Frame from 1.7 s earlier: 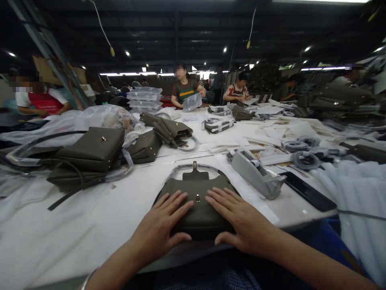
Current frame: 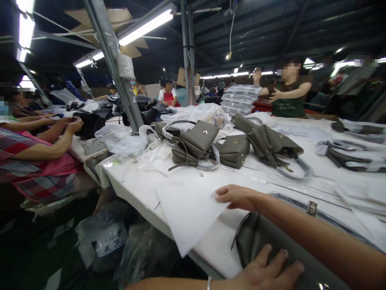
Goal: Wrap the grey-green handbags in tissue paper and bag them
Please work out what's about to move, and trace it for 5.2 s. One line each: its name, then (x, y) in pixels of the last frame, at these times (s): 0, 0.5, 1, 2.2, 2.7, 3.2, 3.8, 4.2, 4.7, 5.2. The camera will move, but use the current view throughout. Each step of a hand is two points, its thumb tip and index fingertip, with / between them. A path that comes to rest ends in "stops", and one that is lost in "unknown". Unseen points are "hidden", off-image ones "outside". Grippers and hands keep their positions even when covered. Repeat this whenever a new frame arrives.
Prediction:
grey-green handbag with gold clasp: (289, 258) outside outside (337, 289) outside outside outside (322, 272) (330, 261) (332, 265)
white tissue paper sheet: (190, 211) (333, 196) (311, 257) (323, 273) (333, 286) (331, 284) (323, 285) (316, 271) (322, 266) (326, 274)
left hand: outside outside outside outside outside/(330, 276) outside/(337, 285) outside/(334, 286) (295, 258)/(305, 255) (313, 244)/(302, 229) (309, 232)/(305, 229)
right hand: (215, 198)/(213, 197) outside outside outside/(321, 274) outside outside outside/(339, 289) outside/(340, 281) (358, 271)/(349, 261) (361, 274)/(357, 279)

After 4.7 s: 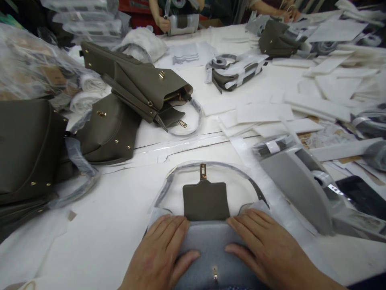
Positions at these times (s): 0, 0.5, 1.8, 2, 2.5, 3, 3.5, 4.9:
grey-green handbag with gold clasp: (211, 258) (212, 262) (215, 265) (215, 271) outside outside (214, 289) hidden
white tissue paper sheet: (210, 251) (212, 258) (218, 268) (224, 274) (223, 282) outside outside hidden
flat white foam strip: (264, 113) (264, 113) (264, 113) (264, 113) (264, 113) (264, 113) (264, 113) (257, 122)
left hand: (197, 250)/(191, 225) (192, 243)/(191, 229) outside/(220, 253) outside/(220, 254) outside/(217, 256) outside/(209, 279) outside unknown
right hand: (230, 243)/(226, 223) (233, 229)/(232, 229) (223, 224)/(231, 221) (224, 214)/(227, 212) (219, 244)/(203, 232) outside/(208, 287) (214, 281)/(214, 279) (251, 119)/(253, 114)

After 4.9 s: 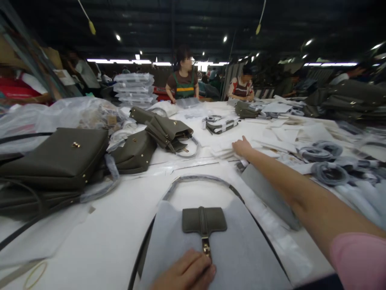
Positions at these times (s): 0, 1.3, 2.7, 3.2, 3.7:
grey-green handbag with gold clasp: hidden (206, 254) hidden hidden (206, 242)
white tissue paper sheet: hidden (206, 254) hidden hidden (206, 235)
flat white foam strip: (235, 150) (213, 245) hidden hidden (201, 241)
right hand: (228, 146)/(229, 143) (199, 268)/(191, 239) (369, 287)/(341, 265) unknown

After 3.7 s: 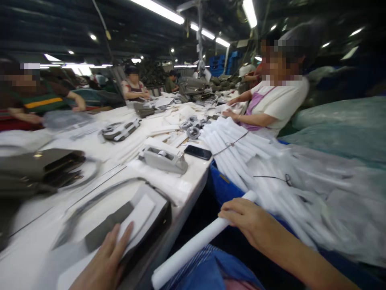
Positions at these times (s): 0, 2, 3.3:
grey-green handbag with gold clasp: (118, 238) (123, 240) (87, 250)
white tissue paper sheet: (115, 234) (122, 236) outside
flat white foam strip: (115, 242) (113, 249) (52, 266)
left hand: (118, 254)/(132, 225) (132, 251)/(145, 228) (92, 262)/(72, 242)
right hand: (236, 217)/(221, 218) (173, 221)/(171, 218) (170, 181)/(166, 182)

